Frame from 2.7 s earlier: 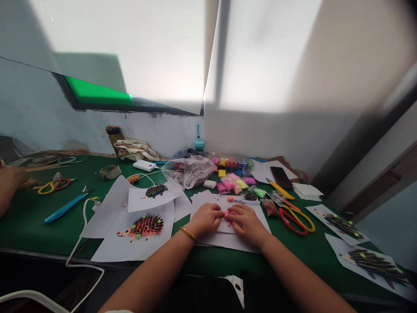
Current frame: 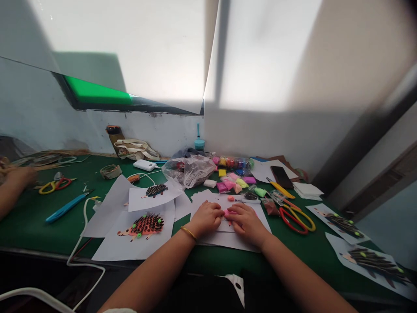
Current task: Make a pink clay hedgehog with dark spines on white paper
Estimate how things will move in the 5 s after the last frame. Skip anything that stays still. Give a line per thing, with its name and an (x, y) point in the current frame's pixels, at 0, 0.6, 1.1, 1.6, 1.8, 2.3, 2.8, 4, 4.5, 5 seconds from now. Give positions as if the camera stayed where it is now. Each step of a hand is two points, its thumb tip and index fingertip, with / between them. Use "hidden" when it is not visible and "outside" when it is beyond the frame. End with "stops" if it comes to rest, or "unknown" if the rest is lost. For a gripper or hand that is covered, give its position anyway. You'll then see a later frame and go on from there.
left hand: (220, 218)/(227, 216) (220, 217)/(227, 215) (220, 217)/(226, 216) (220, 217)/(226, 216) (220, 217)/(226, 216) (220, 218)/(226, 216) (220, 226)/(222, 204) (222, 225)/(227, 214) stops

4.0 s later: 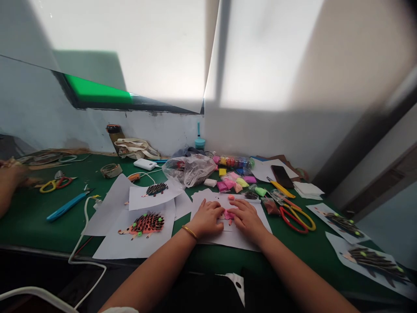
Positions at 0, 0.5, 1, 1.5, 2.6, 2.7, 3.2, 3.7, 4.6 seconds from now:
left hand: (222, 224)/(227, 214) (222, 224)/(227, 214) (222, 225)/(227, 214) (222, 225)/(227, 214) (222, 224)/(227, 210) (223, 224)/(227, 209) (226, 224)/(229, 224) stops
right hand: (236, 217)/(227, 212) (234, 221)/(226, 218) (234, 221)/(225, 216) (233, 222)/(225, 220) (236, 217)/(230, 219) (237, 216)/(230, 217) (237, 216)/(231, 220) (236, 218)/(230, 220) (241, 220)/(234, 221)

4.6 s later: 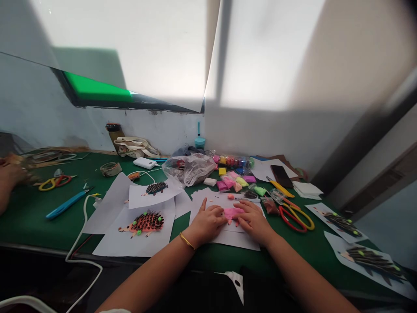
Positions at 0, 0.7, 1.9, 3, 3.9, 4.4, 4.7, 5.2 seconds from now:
left hand: (225, 223)/(228, 223) (224, 223)/(229, 222) (227, 226)/(233, 227) (228, 227)/(233, 227) (215, 216)/(224, 202) (216, 224)/(216, 223) (211, 201)/(210, 203) (217, 191)/(213, 194)
right hand: (240, 219)/(233, 219) (240, 219)/(232, 218) (245, 222)/(236, 219) (243, 223)/(235, 220) (251, 215)/(244, 201) (251, 214)/(243, 204) (251, 215)/(242, 206) (249, 216)/(240, 209)

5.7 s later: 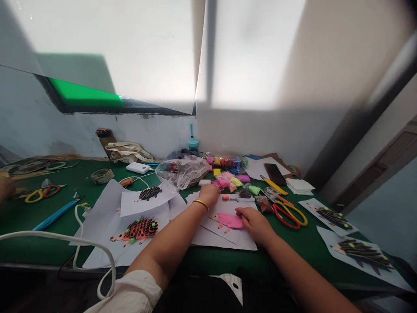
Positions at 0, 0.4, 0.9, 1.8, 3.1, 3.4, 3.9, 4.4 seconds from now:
left hand: (218, 194)/(219, 195) (214, 195)/(214, 192) (202, 217)/(203, 209) (207, 228)/(204, 207) (240, 279)/(238, 248) stops
right hand: (244, 217)/(235, 210) (245, 217)/(235, 210) (245, 217)/(235, 210) (246, 218)/(235, 209) (241, 228)/(230, 224) (241, 234)/(229, 229) (240, 232)/(231, 230) (239, 234)/(228, 228)

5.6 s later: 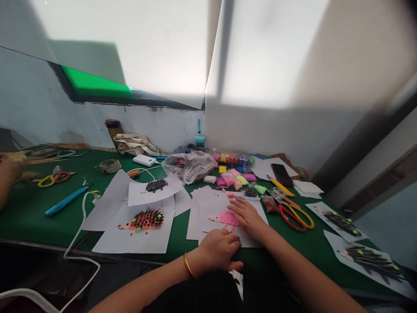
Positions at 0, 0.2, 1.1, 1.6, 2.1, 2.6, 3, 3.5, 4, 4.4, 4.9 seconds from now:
pink clay hedgehog body: (229, 218) (233, 218) (230, 220) (232, 220) (231, 217) (230, 213) (233, 214) (234, 216) (237, 217) stops
white paper sheet with hedgehog face and feet: (229, 217) (231, 217) (231, 220) (236, 221) (237, 217) (236, 216) (236, 218) (237, 220) (243, 222) stops
left hand: (244, 269)/(239, 248) (245, 256)/(245, 238) (223, 209)/(228, 206) (225, 210)/(225, 206) (226, 206)/(223, 204) (222, 198)/(222, 198) (233, 233)/(232, 207) (234, 238)/(235, 209) (234, 238)/(241, 217) (238, 242)/(240, 218) (244, 246)/(242, 218)
right hand: (237, 214)/(228, 208) (245, 211)/(236, 208) (246, 216)/(236, 216) (247, 214)/(237, 213) (246, 212)/(237, 206) (248, 212)/(238, 203) (245, 214)/(236, 207) (242, 222)/(236, 206) (240, 217)/(238, 216) (240, 217)/(242, 218) (255, 199)/(250, 201)

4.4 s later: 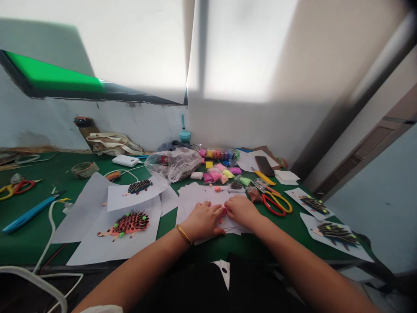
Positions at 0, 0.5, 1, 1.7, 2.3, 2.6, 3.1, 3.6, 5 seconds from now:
small pinch of pink clay: hidden (240, 196) (243, 185) (218, 194) (207, 185) hidden hidden hidden hidden
clear packet of pink clay: (215, 174) (215, 174) (215, 174) (215, 174) (214, 173) (211, 178) (219, 191) (218, 197) (220, 195)
left hand: (225, 235)/(226, 212) (230, 238)/(228, 211) (231, 229)/(225, 212) (220, 197)/(222, 197) (208, 185)/(208, 190) (201, 181)/(202, 178) (220, 197)/(215, 200) (219, 197)/(216, 201) (221, 204)/(226, 199)
right hand: (227, 210)/(228, 212) (239, 192)/(235, 194) (242, 187)/(241, 184) (228, 195)/(224, 197) (214, 177)/(217, 172) (215, 185)/(212, 179) (222, 195)/(226, 197) (222, 198)/(227, 203) (223, 195)/(224, 198)

